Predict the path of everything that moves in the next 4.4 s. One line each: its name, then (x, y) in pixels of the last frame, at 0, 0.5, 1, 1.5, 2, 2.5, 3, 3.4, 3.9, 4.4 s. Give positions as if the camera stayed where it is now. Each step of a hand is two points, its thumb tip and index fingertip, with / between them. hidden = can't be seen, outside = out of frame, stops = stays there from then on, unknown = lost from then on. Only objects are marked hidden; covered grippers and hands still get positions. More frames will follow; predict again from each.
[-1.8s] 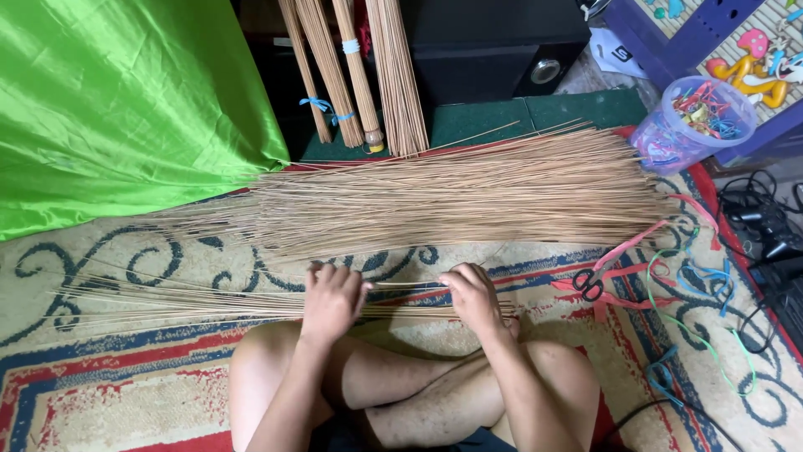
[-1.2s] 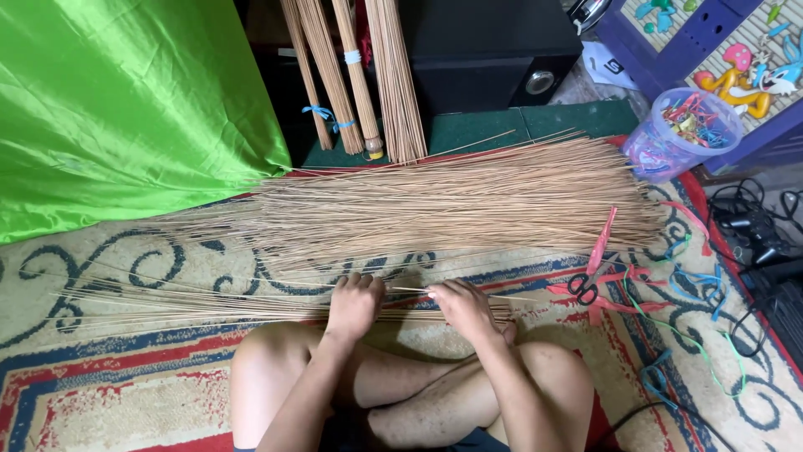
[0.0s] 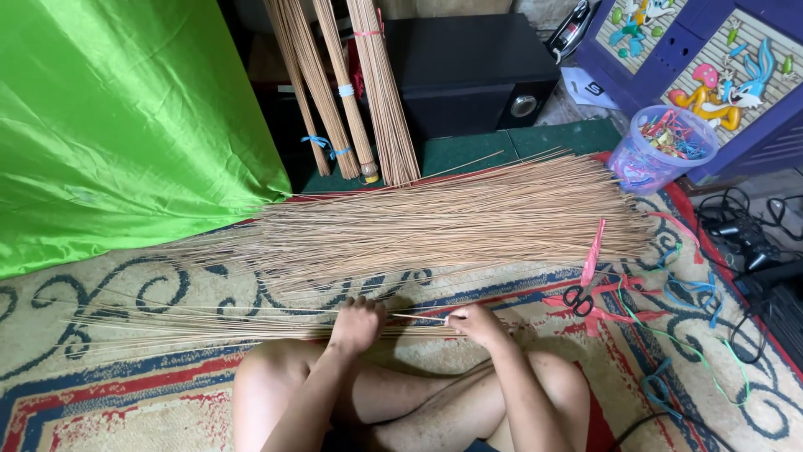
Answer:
single thin broom stick: (311, 311) (316, 311) (320, 312) (353, 297) (358, 294) (364, 299) (365, 298) (350, 290) (337, 303) (331, 310)
left hand: (381, 322)/(376, 315) (382, 317)/(378, 313) (384, 314)/(376, 316) (369, 306)/(360, 306) (364, 298)/(360, 299) (376, 307)/(372, 307) (368, 299)/(365, 301) (336, 283)/(330, 289) (361, 308)/(354, 308) (373, 309)/(365, 315)
right hand: (447, 325)/(445, 325) (439, 313)/(438, 312) (432, 319)/(433, 316) (449, 300)/(450, 303) (449, 299)/(447, 299) (442, 303)/(442, 306) (441, 304)/(443, 302) (458, 296)/(459, 300) (442, 311)/(440, 313) (439, 316)/(438, 317)

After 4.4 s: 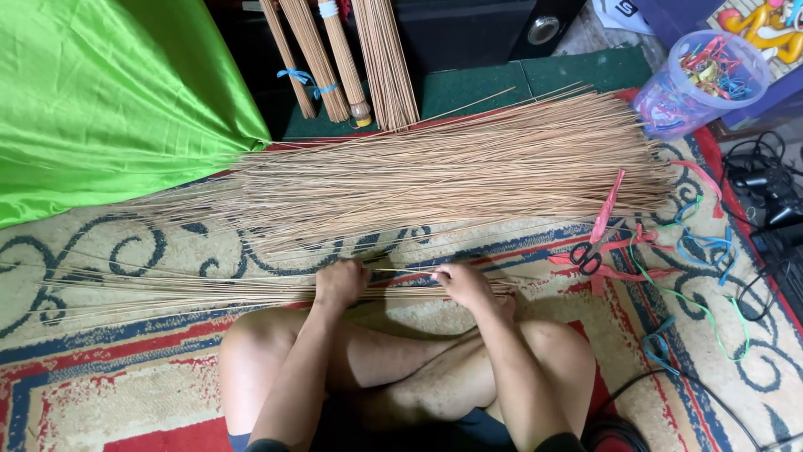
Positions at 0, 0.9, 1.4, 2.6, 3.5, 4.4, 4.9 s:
single thin broom stick: (320, 272) (337, 262) (325, 277) hidden hidden hidden hidden
left hand: (366, 271)/(357, 275) (352, 261)/(349, 262) (356, 277)/(354, 281) (349, 291)/(352, 302) (357, 281)/(355, 277) (335, 257)/(327, 260) (343, 274)/(337, 278)
right hand: (437, 279)/(436, 280) (449, 269)/(445, 264) (437, 275)/(435, 276) (442, 302)/(441, 293) (432, 291)/(434, 280) (483, 276)/(471, 263) (492, 268)/(492, 268)

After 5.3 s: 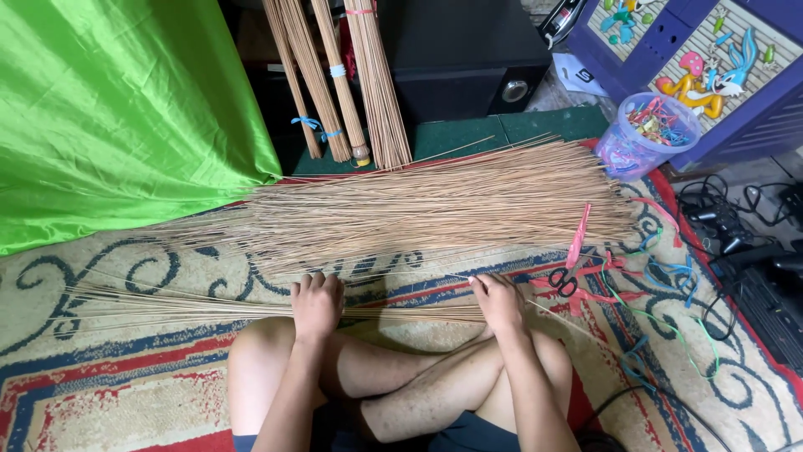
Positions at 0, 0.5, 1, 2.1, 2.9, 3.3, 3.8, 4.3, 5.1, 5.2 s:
single thin broom stick: (370, 275) (366, 284) (351, 291) (330, 286) (345, 283) (353, 281) (364, 286) (367, 284) (361, 285) (358, 285)
left hand: (339, 284)/(332, 290) (358, 292)/(351, 292) (376, 295)/(367, 299) (364, 287)/(357, 289) (359, 285)/(355, 289) (347, 288)/(344, 290) (367, 291)/(364, 293) stops
right hand: (470, 280)/(473, 279) (447, 294)/(446, 293) (434, 299)/(432, 295) (438, 295)/(436, 298) (442, 292)/(442, 297) (455, 289)/(456, 298) (450, 289)/(454, 304) (439, 296)/(438, 299) (442, 291)/(444, 298) (440, 293)/(438, 288)

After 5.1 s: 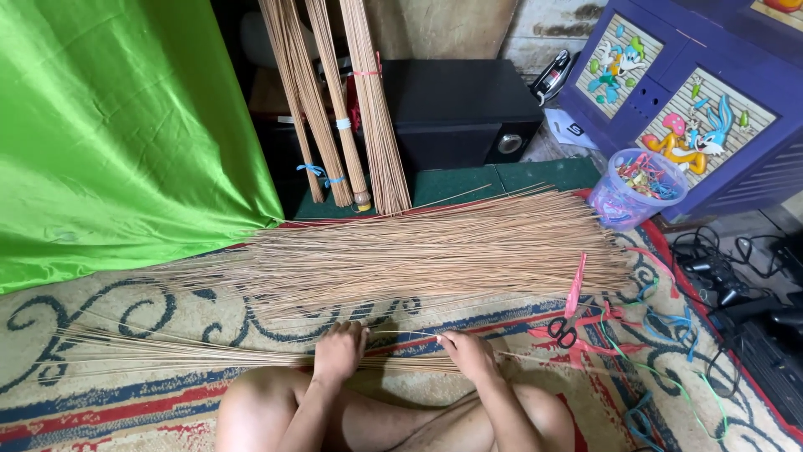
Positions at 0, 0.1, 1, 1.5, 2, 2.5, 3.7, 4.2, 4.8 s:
single thin broom stick: (358, 331) (355, 332) (346, 323) (340, 332) (337, 334) (310, 323) (289, 329) (282, 324) (282, 357)
left hand: (366, 330)/(358, 336) (364, 333)/(357, 335) (332, 319)/(329, 330) (362, 333)/(356, 338) (371, 335)/(361, 336) (341, 324)/(337, 335) (353, 331)/(348, 334) (343, 328)/(340, 327) (348, 328)/(345, 333)

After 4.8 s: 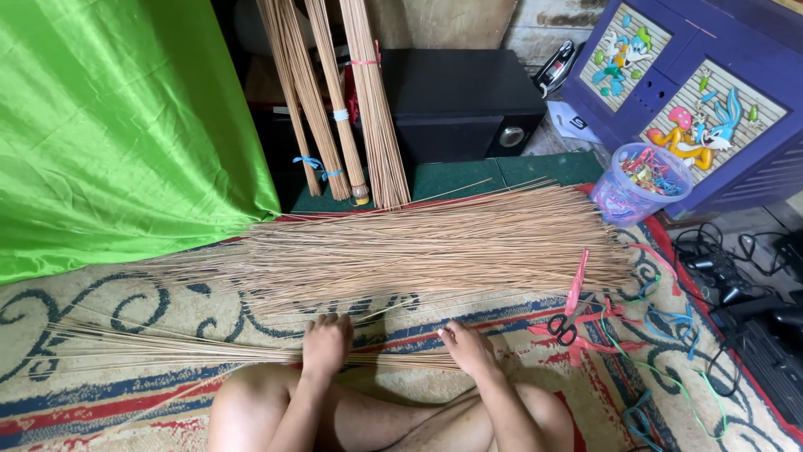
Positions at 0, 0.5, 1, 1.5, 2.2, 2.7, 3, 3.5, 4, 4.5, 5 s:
single thin broom stick: (279, 354) (288, 327) (293, 325) (316, 331) (329, 324) (331, 330) (320, 332) (303, 342) (287, 335) hidden hidden
left hand: (345, 325)/(342, 330) (349, 325)/(338, 328) (358, 330)/(349, 331) (350, 326)/(341, 331) (341, 325)/(335, 329) (361, 333)/(357, 335) (365, 329)/(357, 333) (356, 340)/(350, 348) (337, 336)/(329, 336) (345, 343)/(338, 342) (358, 367)/(360, 351)
right hand: (442, 333)/(445, 338) (440, 337)/(439, 342) (434, 341)/(440, 357) (446, 330)/(449, 333) (452, 324)/(458, 328) (436, 339)/(434, 349) (443, 329)/(443, 331) (430, 350)/(429, 348) (450, 352)/(448, 349) (448, 349)/(445, 348) (445, 372)/(442, 348)

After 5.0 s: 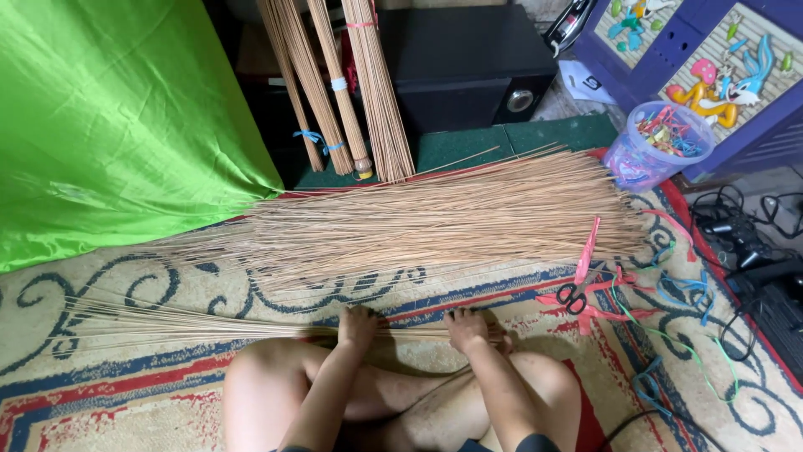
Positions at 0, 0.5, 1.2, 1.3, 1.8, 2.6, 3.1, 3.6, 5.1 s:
small bundle of thin broom sticks: (284, 330) (287, 330) (285, 320) (281, 316) (266, 311) (260, 319) (264, 338) (255, 333) (281, 309)
left hand: (365, 337)/(367, 322) (363, 331)/(364, 340) (369, 319)/(361, 320) (353, 315)/(360, 324) (346, 309)/(350, 310) (339, 323)/(340, 323) (344, 332)/(338, 330) (345, 327)/(338, 320) (362, 314)/(355, 311)
right hand: (451, 340)/(448, 317) (456, 333)/(448, 325) (445, 325)/(445, 312) (435, 320)/(447, 303) (460, 309)/(457, 324) (448, 331)/(461, 354) (491, 292)/(477, 290) (467, 306)/(465, 300) (487, 287)/(486, 265)

